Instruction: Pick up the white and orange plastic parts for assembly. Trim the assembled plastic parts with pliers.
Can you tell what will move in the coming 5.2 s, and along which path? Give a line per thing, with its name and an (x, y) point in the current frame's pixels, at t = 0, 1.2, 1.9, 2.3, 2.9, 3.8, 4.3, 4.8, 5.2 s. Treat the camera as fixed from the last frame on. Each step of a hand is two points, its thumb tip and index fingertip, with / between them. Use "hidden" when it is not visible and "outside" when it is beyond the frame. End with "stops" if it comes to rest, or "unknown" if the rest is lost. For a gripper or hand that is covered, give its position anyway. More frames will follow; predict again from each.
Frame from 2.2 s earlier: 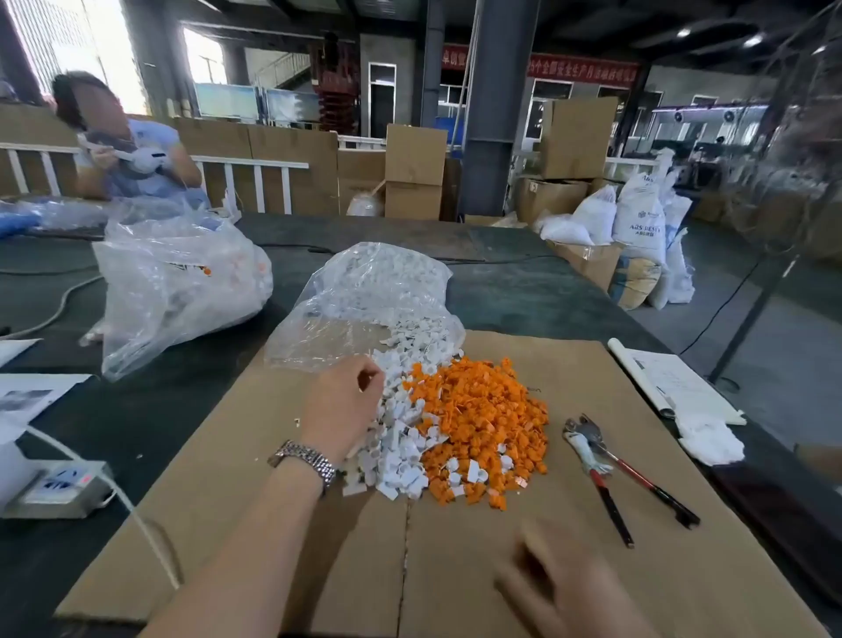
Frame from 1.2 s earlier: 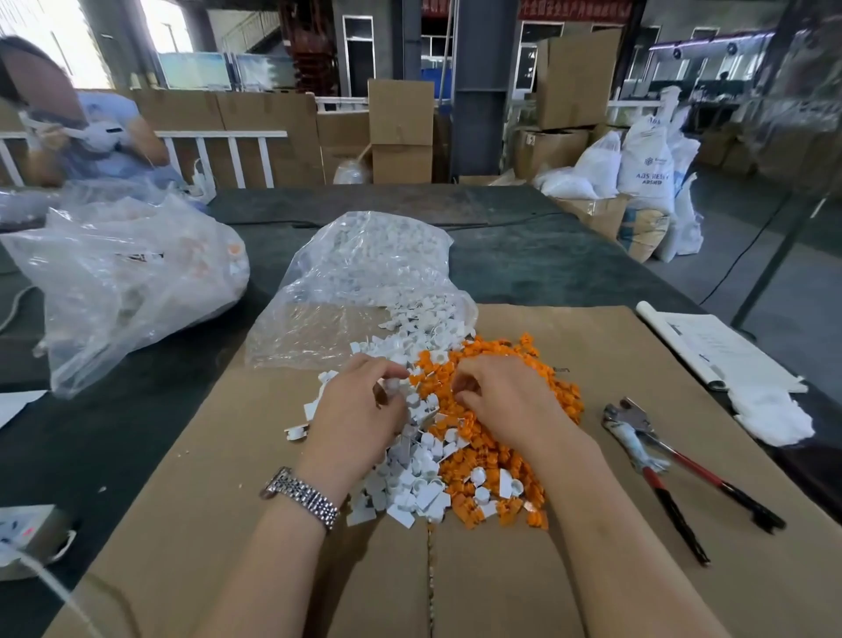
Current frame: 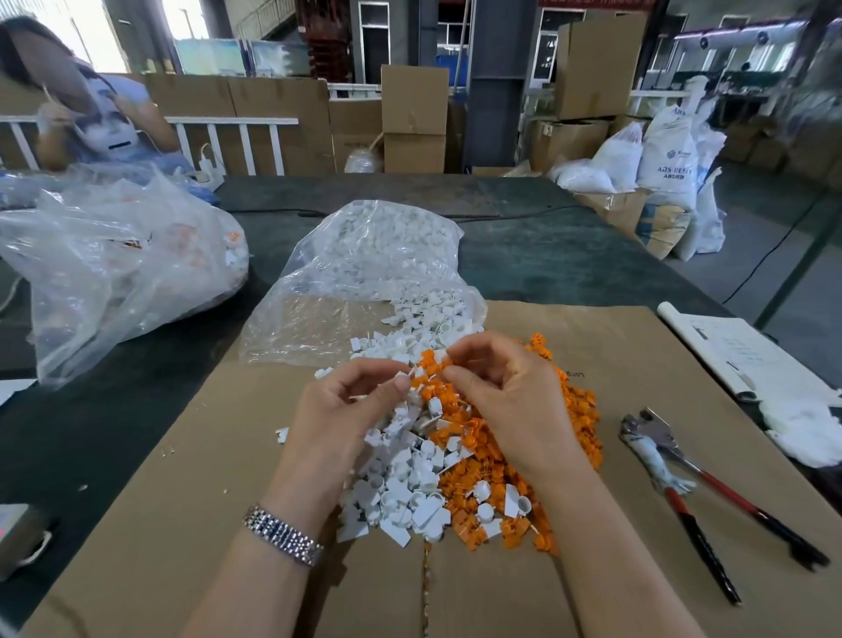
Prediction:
red and black handled pliers: (695, 493) (695, 493) (695, 493) (695, 493) (660, 427) (449, 484) (439, 479) (510, 434) (575, 482)
small white plastic part: (403, 378) (420, 379) (409, 385) (402, 392) (399, 391) (394, 395) (388, 406) (382, 406) (388, 409)
small orange plastic part: (437, 368) (429, 381) (420, 391) (415, 399) (411, 396) (404, 396) (399, 408) (395, 402) (402, 405)
left hand: (411, 378)/(406, 365) (430, 387)/(427, 363) (416, 401)/(416, 392) (415, 407)/(409, 400) (415, 399)/(411, 390) (405, 396)/(403, 397) (400, 408)/(400, 407) (392, 398)/(390, 396) (395, 398)/(397, 396)
right hand: (445, 370)/(447, 355) (429, 374)/(436, 373) (424, 398)/(419, 375) (467, 394)/(482, 356) (626, 428)/(643, 455) (400, 430)/(414, 460) (397, 424)/(416, 460) (452, 423)/(499, 412) (399, 411)/(421, 431)

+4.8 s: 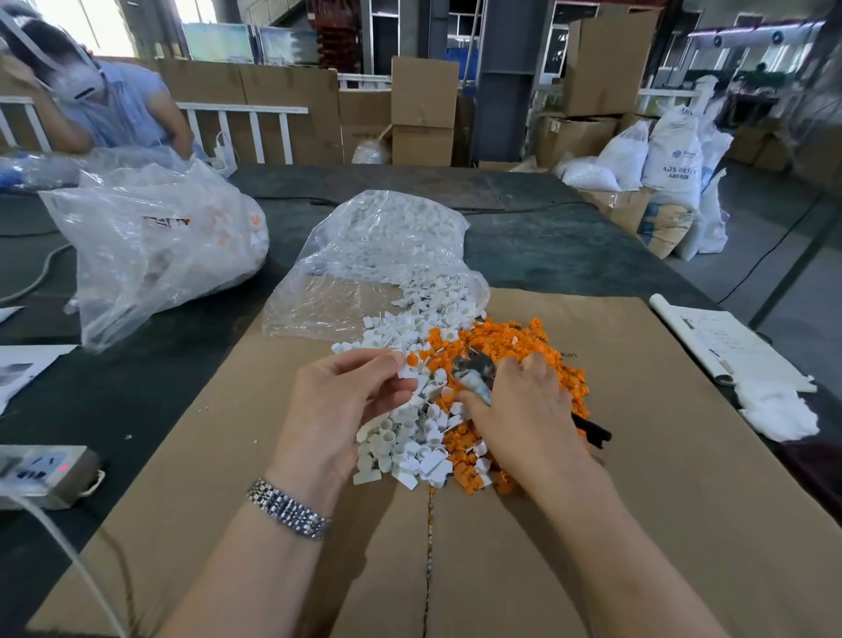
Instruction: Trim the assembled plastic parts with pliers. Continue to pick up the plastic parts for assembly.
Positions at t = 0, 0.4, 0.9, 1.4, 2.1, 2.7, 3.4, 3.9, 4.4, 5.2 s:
red and black handled pliers: (507, 397) (561, 437) stops
small white plastic part: (400, 360) (405, 363) (411, 364) (331, 363) (152, 360) stops
small orange plastic part: (410, 359) (416, 361) (422, 358) (341, 366) (155, 367) stops
small white plastic part: hidden hidden hidden hidden hidden hidden (408, 342) (421, 352) (414, 350) (412, 362)
small orange plastic part: hidden hidden hidden hidden hidden (435, 351) (438, 340) (430, 341) (426, 352) (420, 363)
left hand: (406, 360)/(404, 358) (408, 360)/(410, 359) (411, 370)/(412, 364) (329, 364)/(334, 366) (375, 367)/(380, 356) (419, 374)/(414, 365) (404, 352)/(414, 338) (416, 355)/(422, 341) (415, 351)/(419, 346) (416, 370)/(411, 371)
right hand: (456, 387)/(497, 381) (412, 370)/(430, 389) (422, 368)/(435, 397) (461, 377)/(462, 390) (437, 394)/(430, 387) (438, 346)/(449, 344) (448, 339)/(446, 333) (428, 341)/(432, 339) (421, 361)/(425, 341) (414, 375)/(422, 359)

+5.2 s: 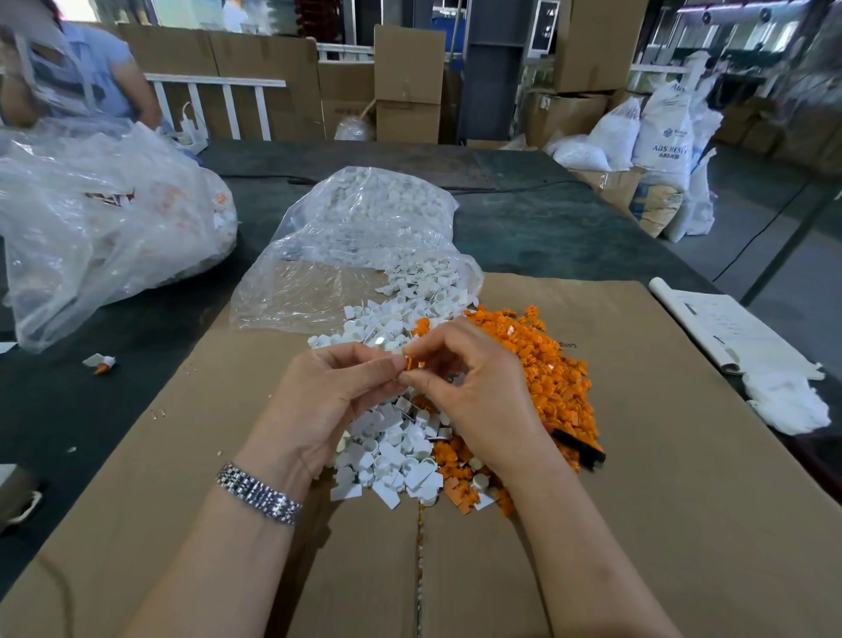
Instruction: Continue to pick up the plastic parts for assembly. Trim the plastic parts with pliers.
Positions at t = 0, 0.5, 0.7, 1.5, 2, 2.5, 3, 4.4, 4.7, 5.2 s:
red and black handled pliers: (555, 435) (555, 435) (494, 427) (452, 412) (422, 423) (420, 407) (444, 369) (583, 426) stops
small white plastic part: (399, 359) (395, 356) (385, 352) (384, 336) (382, 343) (385, 348) (390, 348) hidden (256, 387) (256, 387)
small orange plastic part: (408, 360) (404, 356) (393, 350) (390, 333) (387, 341) (392, 345) (398, 349) hidden (246, 392) (246, 392)
left hand: (403, 369)/(397, 369) (400, 361)/(394, 362) (393, 350)/(388, 353) (390, 338)/(382, 340) (389, 343)/(384, 347) (384, 347)/(381, 353) (389, 341)/(385, 356) (294, 388)/(299, 378) (375, 450)/(377, 435) (382, 432)/(391, 425)
right hand: (401, 374)/(410, 355) (419, 363)/(423, 343) (454, 413)/(499, 388) (421, 358)/(432, 384) (388, 364)/(407, 388) (388, 365)/(412, 375) (405, 340)/(425, 337) (537, 511)/(551, 480) (534, 509)/(540, 496) (491, 431)/(495, 421)

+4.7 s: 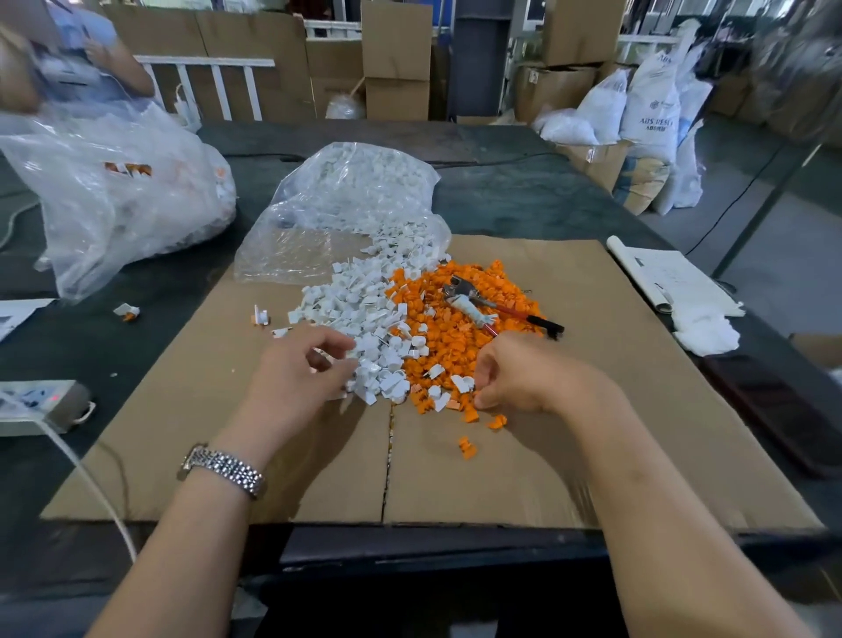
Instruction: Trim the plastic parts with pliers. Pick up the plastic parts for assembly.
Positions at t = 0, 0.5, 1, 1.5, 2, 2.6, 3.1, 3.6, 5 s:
small white plastic part: hidden hidden (369, 329) (373, 333) (378, 321) (375, 325) (374, 320) (369, 320) (367, 312)
small orange plastic part: hidden hidden (392, 312) (380, 320) (384, 310) (379, 327) (380, 322) (379, 320) (375, 307)
left hand: (354, 359)/(355, 346) (360, 347)/(368, 344) (363, 334)/(377, 325) (372, 330)/(386, 321) (372, 323)/(386, 313) (380, 332)/(380, 334) (382, 331)/(380, 330) (381, 331)/(377, 326) (377, 318)/(371, 317)
right hand: (480, 403)/(485, 393) (447, 345)/(449, 336) (405, 312)/(399, 306) (390, 319)/(386, 316) (390, 313)/(390, 311) (390, 341)/(378, 319) (392, 338)/(387, 315) (388, 337)/(380, 315) (469, 322)/(496, 325)

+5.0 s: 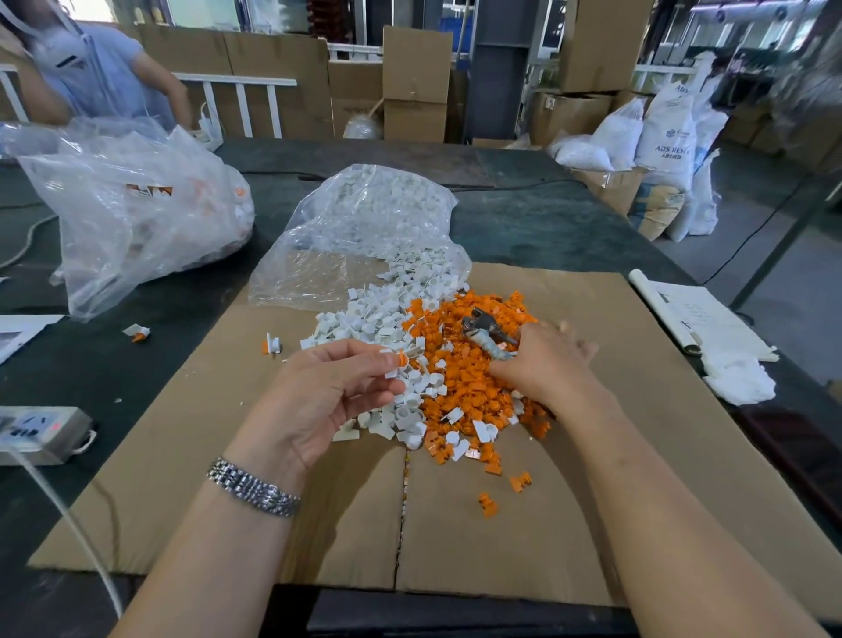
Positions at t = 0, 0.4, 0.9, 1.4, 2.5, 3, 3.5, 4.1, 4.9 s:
red and black handled pliers: (507, 349) (502, 318) (431, 377) (416, 387) (536, 393) stops
small white plastic part: (391, 359) (384, 329) (370, 317) (369, 336) (243, 384) stops
small orange plastic part: (401, 359) (392, 326) (379, 314) (375, 335) (236, 380) stops
left hand: (400, 363)/(393, 360) (394, 329)/(386, 328) (377, 317)/(371, 317) (371, 340)/(368, 341) (424, 414)/(430, 416) (466, 432)/(459, 419) (481, 424)/(491, 416) (483, 417)/(482, 401) (443, 387)/(460, 387)
right hand: (490, 361)/(519, 366) (483, 319)/(480, 336) (404, 367)/(411, 399) (385, 376)/(424, 415) (491, 403)/(513, 401) (481, 429)/(504, 427) (520, 460)/(529, 455) (527, 384)/(526, 383) (467, 382)/(467, 387)

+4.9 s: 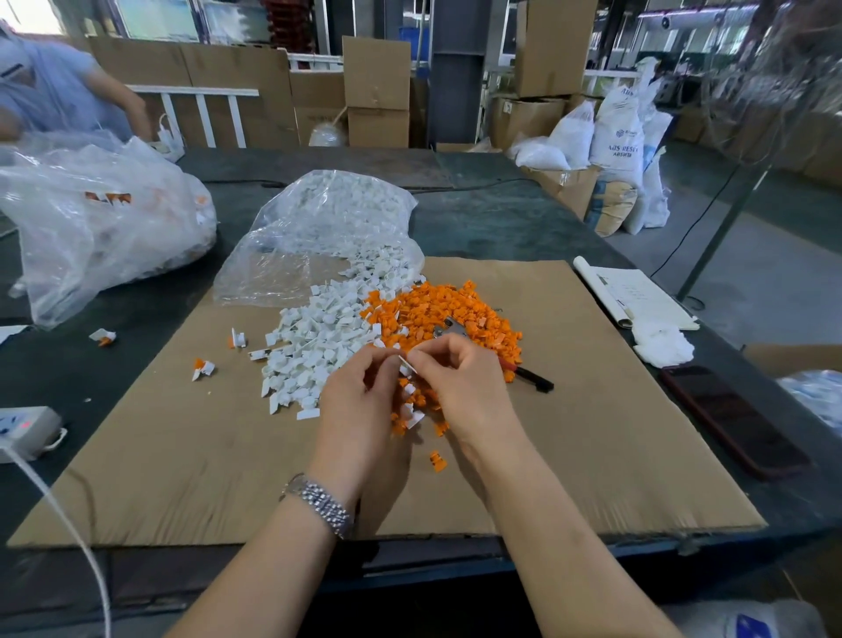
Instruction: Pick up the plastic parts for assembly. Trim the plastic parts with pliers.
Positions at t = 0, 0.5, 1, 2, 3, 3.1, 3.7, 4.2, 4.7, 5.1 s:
red and black handled pliers: (503, 363) (503, 363) (503, 363) (503, 363) (469, 355) (472, 345) (390, 369) (376, 384) (379, 392) (383, 399)
small white plastic part: (405, 363) (394, 356) (385, 344) (383, 346) (370, 353) (365, 347) (344, 318) (351, 330) (342, 327) (345, 339)
small orange plastic part: hidden (405, 350) (396, 342) (395, 351) (378, 347) (373, 343) (352, 313) (358, 328) (348, 323) (353, 335)
left hand: (391, 360)/(406, 359) (391, 366)/(398, 346) (383, 349)/(385, 335) (385, 355)/(391, 352) (373, 351)/(373, 348) (372, 345)/(365, 343) (345, 313)/(340, 315) (351, 331)/(348, 329) (346, 327)/(339, 326) (347, 340)/(345, 342)
right hand: (411, 354)/(411, 358) (413, 347)/(408, 350) (399, 344)/(401, 356) (402, 359)/(396, 334) (461, 369)/(486, 358) (466, 353)/(486, 351) (380, 370)/(381, 386) (358, 367)/(371, 401) (363, 375)/(366, 409) (360, 378)/(379, 415)

